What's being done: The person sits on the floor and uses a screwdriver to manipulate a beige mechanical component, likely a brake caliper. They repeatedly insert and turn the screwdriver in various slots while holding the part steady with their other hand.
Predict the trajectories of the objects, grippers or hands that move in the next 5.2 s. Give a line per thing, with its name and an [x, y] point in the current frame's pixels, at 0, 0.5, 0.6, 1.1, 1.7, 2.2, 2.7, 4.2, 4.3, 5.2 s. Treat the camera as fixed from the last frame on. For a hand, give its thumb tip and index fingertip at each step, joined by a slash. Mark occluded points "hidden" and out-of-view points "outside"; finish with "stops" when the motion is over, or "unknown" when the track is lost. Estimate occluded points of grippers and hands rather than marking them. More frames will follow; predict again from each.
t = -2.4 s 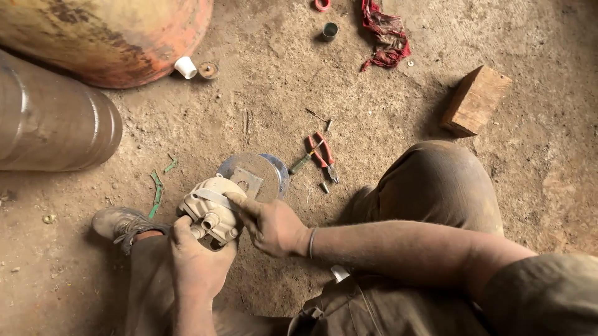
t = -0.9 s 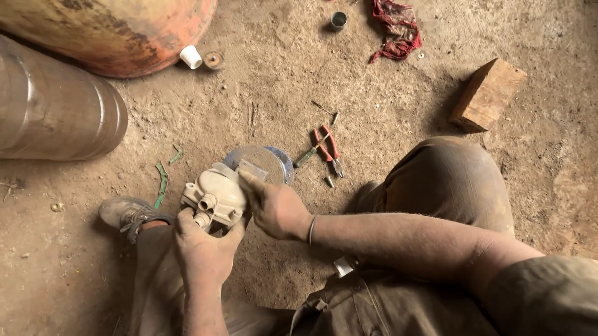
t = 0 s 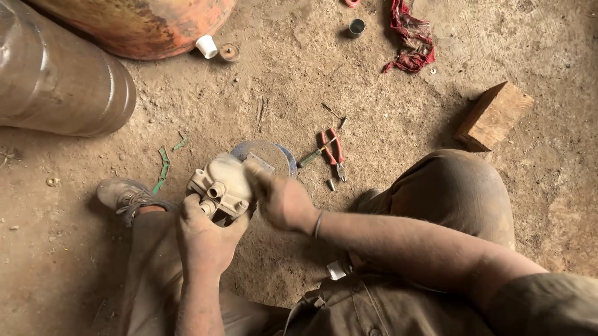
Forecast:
flat metal tool with yellow handle: [250, 177] [251, 175] [254, 181] [248, 190] [243, 194] [240, 196] [239, 197] [239, 201] [240, 198] [257, 188]
left hand: [243, 211]/[204, 198] [247, 211]/[206, 199] [246, 212]/[205, 199] [247, 210]/[206, 199] [244, 207]/[207, 200] [243, 212]/[206, 200] [244, 210]/[207, 198] [212, 203]/[205, 203] [222, 208]/[204, 205] [247, 207]/[198, 206]
right hand: [254, 186]/[247, 164] [260, 192]/[250, 172] [264, 192]/[258, 168] [255, 202]/[244, 178] [251, 209]/[238, 176] [252, 218]/[238, 175] [252, 220]/[236, 180] [249, 229]/[240, 191] [249, 232]/[238, 191] [280, 215]/[244, 176]

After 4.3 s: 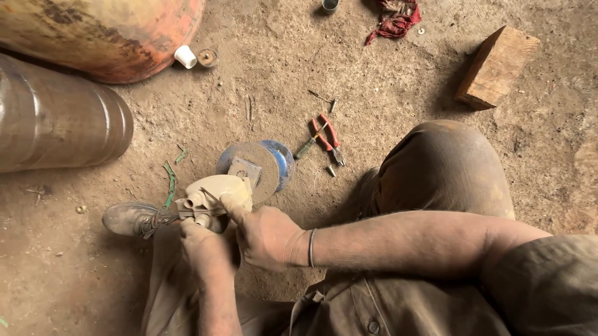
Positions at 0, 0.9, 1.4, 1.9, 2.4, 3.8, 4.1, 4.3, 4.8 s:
flat metal tool with yellow handle: [228, 209] [241, 197] [246, 193] [246, 195] [245, 194] [243, 201] [245, 195] [241, 197] [259, 164]
left hand: [220, 219]/[204, 219] [240, 215]/[195, 221] [234, 216]/[187, 219] [228, 226]/[179, 210] [227, 222]/[176, 211] [230, 224]/[178, 212] [230, 224]/[178, 212] [230, 220]/[180, 213] [231, 212]/[187, 214]
right hand: [241, 240]/[226, 203] [267, 220]/[229, 187] [261, 197]/[255, 185] [249, 196]/[252, 194] [249, 198]/[252, 196] [250, 204]/[249, 202] [246, 197]/[250, 200] [246, 197]/[250, 199] [258, 171]/[259, 171]

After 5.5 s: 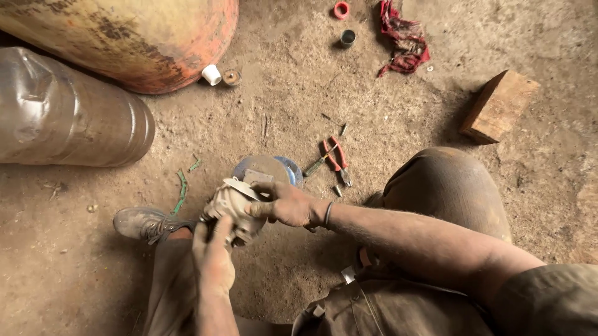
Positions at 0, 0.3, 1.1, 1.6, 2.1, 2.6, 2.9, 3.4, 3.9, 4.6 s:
beige mechanical housing with ports: [234, 213] [222, 201] [238, 195] [244, 199] [238, 200] [234, 209] stops
flat metal tool with yellow handle: [259, 197] [256, 193] [269, 180] [277, 189] [271, 189] [266, 191] [266, 184] [275, 196] [275, 191] [278, 180]
left hand: [226, 217]/[220, 206] [255, 226]/[222, 214] [235, 212]/[219, 208] [231, 206]/[216, 197] [224, 203]/[213, 195] [203, 206]/[210, 197] [209, 204]/[208, 198] [204, 201]/[205, 197] [213, 203]/[208, 197] [216, 205]/[202, 193]
right hand: [245, 210]/[249, 194] [243, 228]/[254, 185] [258, 186]/[271, 174] [260, 200]/[265, 187] [257, 200]/[266, 187] [264, 191]/[267, 193] [273, 188]/[272, 184] [267, 203]/[273, 196] [274, 195]/[283, 196] [279, 178]/[277, 172]

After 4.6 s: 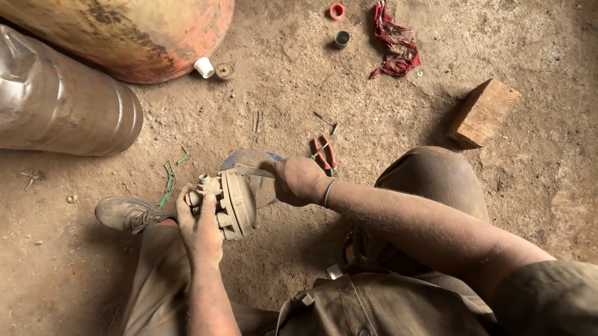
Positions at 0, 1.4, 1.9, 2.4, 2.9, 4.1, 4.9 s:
flat metal tool with yellow handle: [272, 175] [289, 190] [287, 185] [281, 182] [280, 190] [287, 187] [288, 192]
left hand: [209, 198]/[195, 186] [204, 186]/[199, 186] [200, 186]/[197, 190] [212, 198]/[200, 194] [210, 197]/[199, 193] [216, 195]/[200, 189] [217, 197]/[202, 191]
right hand: [274, 174]/[271, 168] [266, 193]/[267, 190] [258, 189]/[259, 185] [248, 181]/[259, 185] [242, 193]/[255, 198] [257, 197]/[259, 192] [250, 205]/[253, 205]

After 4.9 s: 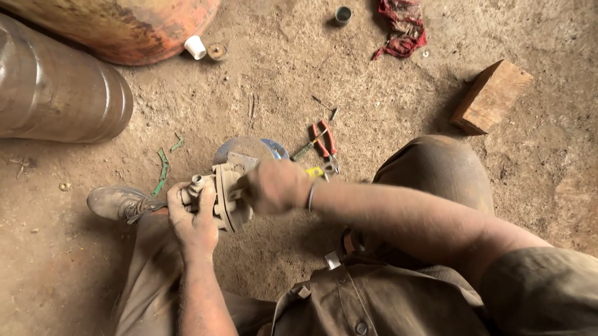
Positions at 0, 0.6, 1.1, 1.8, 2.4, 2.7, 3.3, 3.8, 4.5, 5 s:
flat metal tool with yellow handle: [282, 182] [263, 184] [261, 188] [284, 171] [278, 175] [278, 176] [275, 179] [274, 166] [269, 171] [269, 169]
right hand: [243, 196]/[246, 196] [237, 193]/[251, 196] [248, 197]/[255, 201] [258, 178]/[256, 170] [253, 182]/[248, 175] [250, 183]/[251, 178] [248, 191]/[240, 178] [255, 174]/[242, 165] [237, 167]/[253, 174] [235, 168]/[259, 178]

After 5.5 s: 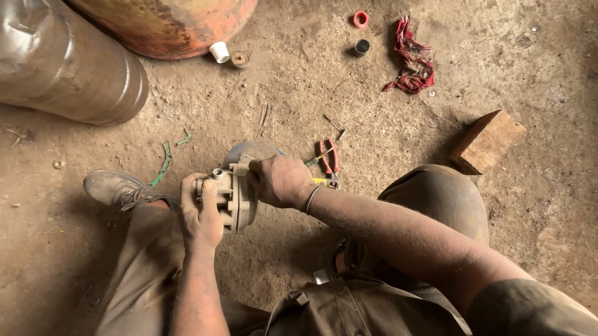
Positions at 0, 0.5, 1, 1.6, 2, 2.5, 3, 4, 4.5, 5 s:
beige mechanical housing with ports: [228, 198] [226, 195] [226, 197] [234, 194] [243, 191] [228, 188] stops
flat metal tool with yellow handle: [282, 177] [283, 180] [282, 183] [269, 185] [270, 182] [266, 184] [263, 184] [266, 185] [266, 186] [274, 191]
left hand: [211, 184]/[207, 180] [207, 183]/[205, 179] [208, 181]/[208, 178] [223, 182]/[212, 175] [250, 199]/[221, 183] [238, 194]/[206, 190] [249, 189]/[217, 187] stops
right hand: [243, 178]/[265, 189] [242, 179]/[259, 182] [237, 180]/[253, 181] [250, 180]/[264, 184] [257, 180]/[269, 180] [259, 182]/[266, 184] [253, 183]/[260, 182] [254, 183]/[261, 179] [253, 183]/[260, 181] [247, 186]/[260, 189]

